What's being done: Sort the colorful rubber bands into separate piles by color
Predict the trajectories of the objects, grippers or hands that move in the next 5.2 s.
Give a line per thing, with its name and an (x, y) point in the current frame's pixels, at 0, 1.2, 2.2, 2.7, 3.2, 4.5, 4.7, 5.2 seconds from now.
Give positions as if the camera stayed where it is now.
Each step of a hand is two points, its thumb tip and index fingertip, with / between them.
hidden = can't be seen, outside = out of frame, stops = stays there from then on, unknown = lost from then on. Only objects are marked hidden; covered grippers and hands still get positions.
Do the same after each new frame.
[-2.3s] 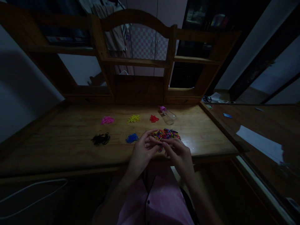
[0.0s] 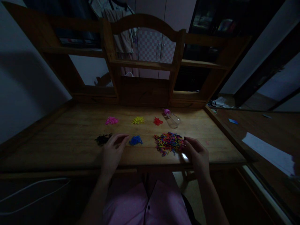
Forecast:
left hand: (129, 138)/(128, 137) (128, 138)/(130, 141) (110, 155)/(111, 166) (149, 144)/(148, 157) (160, 141)/(157, 136) (165, 153)/(165, 147) (165, 153)/(166, 148) (164, 151)/(164, 148)
right hand: (187, 142)/(185, 139) (176, 141)/(177, 136) unknown

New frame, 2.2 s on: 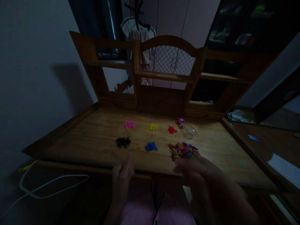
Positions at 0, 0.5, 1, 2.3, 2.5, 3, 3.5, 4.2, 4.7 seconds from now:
left hand: (131, 158)/(130, 168) (166, 152)/(165, 165) (176, 150)/(173, 145) (181, 163)/(181, 157) (182, 164)/(183, 159) (179, 161)/(180, 159) (179, 160)/(180, 159) (178, 158)/(177, 159) (175, 156)/(177, 154)

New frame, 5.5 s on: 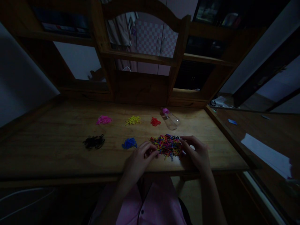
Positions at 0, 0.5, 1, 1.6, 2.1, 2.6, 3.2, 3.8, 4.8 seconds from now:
small bunch of blue rubber bands: hidden hidden hidden hidden hidden (159, 166) (144, 149) stops
left hand: (158, 151)/(157, 153) (159, 154)/(157, 155) (157, 151)/(156, 151) (157, 151)/(157, 147) (137, 146)/(139, 142) (155, 160)/(156, 152) (141, 144)/(144, 144) (141, 146)/(144, 142) (141, 146)/(145, 136)
right hand: (183, 141)/(181, 139) (185, 141)/(182, 138) (176, 160)/(175, 158) (175, 160)/(173, 155) (180, 159)/(180, 153) (168, 161)/(163, 161) (170, 134)/(167, 134) (171, 136)/(168, 136) (182, 144)/(175, 145)

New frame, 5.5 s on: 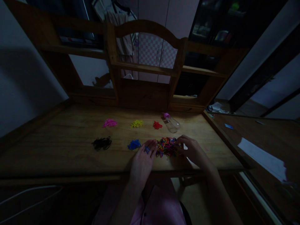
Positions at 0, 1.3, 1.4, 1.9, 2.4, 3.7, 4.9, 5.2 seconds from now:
small bunch of blue rubber bands: (147, 150) (147, 150) (147, 150) (153, 153) (140, 151) hidden hidden hidden
blue rubber band: (176, 144) (178, 136) (178, 136) (153, 150) hidden hidden hidden hidden
left hand: (146, 147)/(150, 140) (147, 147)/(150, 138) (147, 147)/(150, 139) (150, 150)/(157, 142) (136, 145)/(139, 141) (171, 154)/(174, 150) (166, 142)/(165, 142) (166, 139)/(165, 138)
right hand: (178, 146)/(175, 146) (180, 136)/(176, 132) (180, 136)/(176, 132) (159, 152)/(155, 147) (182, 140)/(178, 137) (195, 139)/(191, 138) (193, 139)/(190, 139) (171, 147)/(168, 143)

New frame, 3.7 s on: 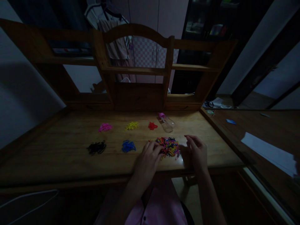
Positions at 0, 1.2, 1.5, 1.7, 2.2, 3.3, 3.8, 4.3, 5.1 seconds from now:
red rubber band: hidden (159, 140) (159, 138) (158, 140) (157, 144) (156, 146) (149, 139) (152, 125) hidden
black rubber band: hidden hidden hidden (159, 143) (159, 146) (160, 143) (173, 137) (180, 139) (167, 136)
left hand: (164, 154)/(166, 150) (158, 142)/(158, 142) (158, 139)/(157, 139) (158, 141)/(156, 140) (155, 143)/(154, 142) (156, 148)/(156, 148) (151, 140)/(150, 141) (152, 125)/(153, 126) (139, 160)/(139, 162)
right hand: (188, 138)/(186, 137) (186, 138)/(184, 138) (161, 147)/(159, 144) (161, 147)/(158, 145) (160, 149)/(159, 149) (159, 147)/(159, 146) (171, 141)/(172, 141) (178, 143)/(177, 142) (164, 139)/(164, 139)

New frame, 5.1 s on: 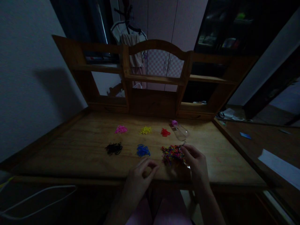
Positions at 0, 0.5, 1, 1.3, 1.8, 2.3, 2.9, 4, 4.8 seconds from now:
black rubber band: (184, 144) (115, 150) (114, 158) stops
yellow rubber band: hidden hidden hidden hidden hidden hidden (188, 156) (196, 148) (148, 128)
left hand: (157, 165)/(156, 167) (115, 178)/(116, 188) (123, 172)/(123, 175) (154, 162)/(155, 162) (168, 160)/(173, 158) (167, 157)/(167, 155) (166, 156)/(167, 158) stops
right hand: (181, 147)/(181, 147) (118, 148)/(116, 147) (149, 141)/(146, 142) (203, 145)/(203, 149) (208, 148)/(207, 156) (192, 161)/(187, 157) (190, 158)/(189, 157) (203, 149)/(200, 147) (152, 129)/(149, 129)

